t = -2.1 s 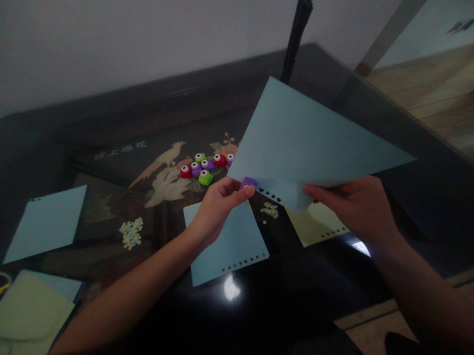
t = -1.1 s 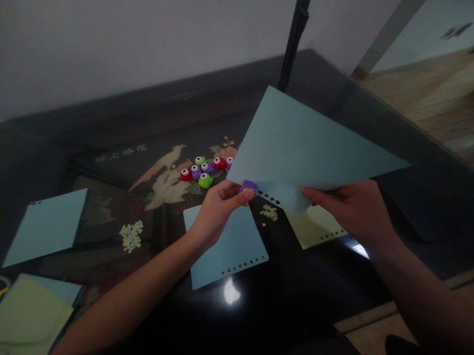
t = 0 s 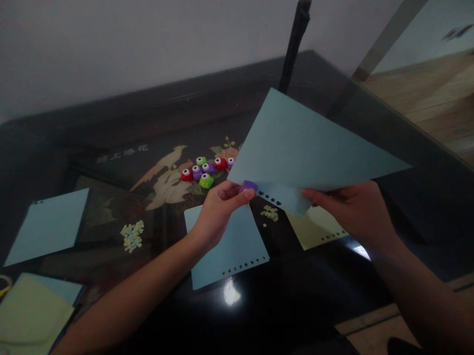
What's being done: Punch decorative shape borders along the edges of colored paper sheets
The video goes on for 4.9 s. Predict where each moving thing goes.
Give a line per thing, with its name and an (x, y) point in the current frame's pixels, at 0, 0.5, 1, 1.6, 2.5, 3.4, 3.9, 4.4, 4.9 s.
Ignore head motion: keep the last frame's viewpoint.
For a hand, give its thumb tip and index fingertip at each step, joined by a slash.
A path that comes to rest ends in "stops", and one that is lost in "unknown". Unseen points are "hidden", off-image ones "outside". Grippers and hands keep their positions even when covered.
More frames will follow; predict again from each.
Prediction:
light blue paper sheet: (308, 152) (307, 153) (307, 152) (308, 152) (346, 208) (346, 177) (359, 160) (370, 158) (383, 158)
purple craft punch: (250, 187) (249, 188) (249, 187) (249, 188) (272, 216) (265, 220) (260, 212) (255, 201) (267, 169)
left hand: (255, 191)/(250, 190) (255, 191)/(250, 191) (255, 191)/(250, 191) (255, 191)/(250, 191) (283, 222)/(271, 220) (277, 234)/(276, 208) (270, 224)/(270, 203) (259, 200)/(263, 193) (269, 174)/(275, 165)
right hand: (304, 193)/(307, 201) (304, 194)/(305, 199) (303, 193)/(305, 200) (303, 193)/(306, 200) (331, 240)/(331, 237) (335, 214)/(337, 221) (342, 196)/(346, 199) (354, 193)/(358, 197) (374, 187)/(372, 191)

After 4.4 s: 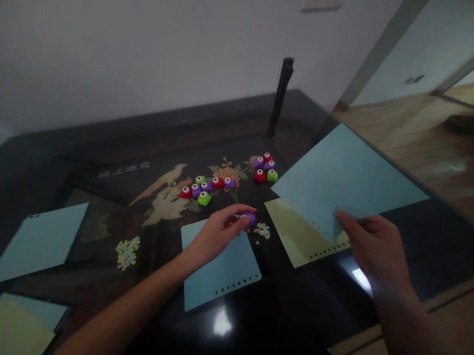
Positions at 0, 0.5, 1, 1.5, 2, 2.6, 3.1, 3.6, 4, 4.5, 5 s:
light blue paper sheet: (345, 183) (359, 184) (347, 186) (310, 209) (309, 216) (308, 226) stops
purple craft punch: (248, 219) (260, 189) (261, 179) hidden hidden (260, 180) stops
left hand: (252, 218)/(256, 212) (262, 193)/(267, 186) (260, 184)/(265, 175) (271, 176)/(276, 166) (269, 193)/(275, 188) (271, 204)/(277, 194) (271, 205)/(275, 197) stops
right hand: (334, 213)/(339, 217) (350, 208)/(350, 212) (342, 210)/(339, 209) (325, 219)/(317, 216) (338, 210)/(338, 200) (333, 217)/(332, 204) (330, 219)/(328, 208) (331, 220)/(326, 209) stops

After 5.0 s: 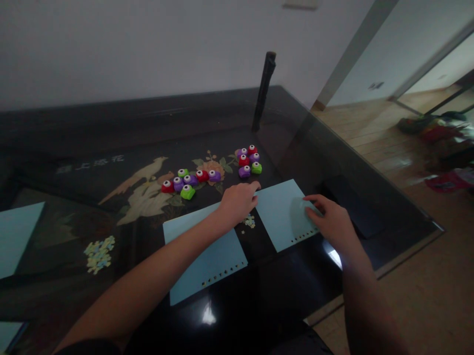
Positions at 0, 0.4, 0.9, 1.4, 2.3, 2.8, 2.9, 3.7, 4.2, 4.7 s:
light blue paper sheet: (204, 250) (204, 250) (204, 250) (204, 250) (204, 250) (202, 250) (200, 253) (184, 220) (187, 213) (188, 215)
left hand: (255, 197)/(259, 189) (255, 196)/(259, 194) (217, 200)/(223, 198) (183, 236)/(180, 212) (185, 238)/(183, 213) (180, 236)/(178, 221) (176, 234)/(175, 220) (167, 227)/(172, 227) (176, 238)/(178, 247) (181, 245)/(176, 261)
right hand: (308, 208)/(304, 201) (308, 209)/(305, 204) (301, 205)/(297, 204) (220, 219)/(217, 198) (222, 206)/(216, 207) (220, 208)/(216, 210) (219, 210)/(216, 211) (214, 219)/(211, 213) (217, 212)/(211, 205) (217, 209)/(213, 204)

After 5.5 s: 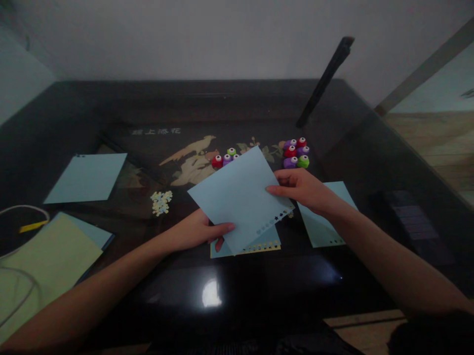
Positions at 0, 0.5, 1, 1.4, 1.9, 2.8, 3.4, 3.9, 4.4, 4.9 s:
light blue paper sheet: (243, 199) (242, 209) (231, 187) (227, 183) (217, 177) (223, 178) (263, 170) (260, 173) stops
purple craft punch: (261, 160) (261, 160) (261, 160) (263, 158) (262, 159) (295, 166) (308, 200) (306, 203) stops
left hand: (237, 227)/(228, 235) (239, 234)/(229, 240) (234, 215)/(226, 234) (231, 211)/(225, 234) (224, 203)/(213, 225) (230, 204)/(218, 223) (273, 197)/(272, 216) (272, 202)/(268, 223) (272, 204)/(268, 225) (273, 206)/(268, 227)
right hand: (265, 190)/(267, 192) (261, 195)/(270, 200) (266, 161)/(266, 156) (260, 163)/(258, 158) (260, 164)/(257, 157) (283, 177)/(283, 163) (305, 209)/(300, 194) (300, 217)/(296, 199) stops

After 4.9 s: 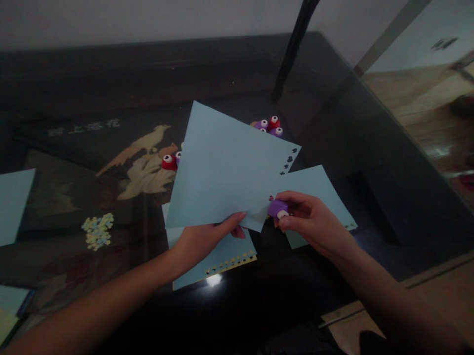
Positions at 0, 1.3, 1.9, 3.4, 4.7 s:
light blue paper sheet: (229, 174) (231, 179) (231, 181) (232, 183) (206, 160)
left hand: (242, 213)/(238, 239) (245, 218)/(241, 242) (246, 220)/(241, 243) (246, 222)/(241, 245) (230, 200)/(231, 228)
right hand: (272, 223)/(271, 202) (268, 219)/(271, 200) (268, 218)/(272, 206) (269, 218)/(276, 212) (271, 214)/(262, 203)

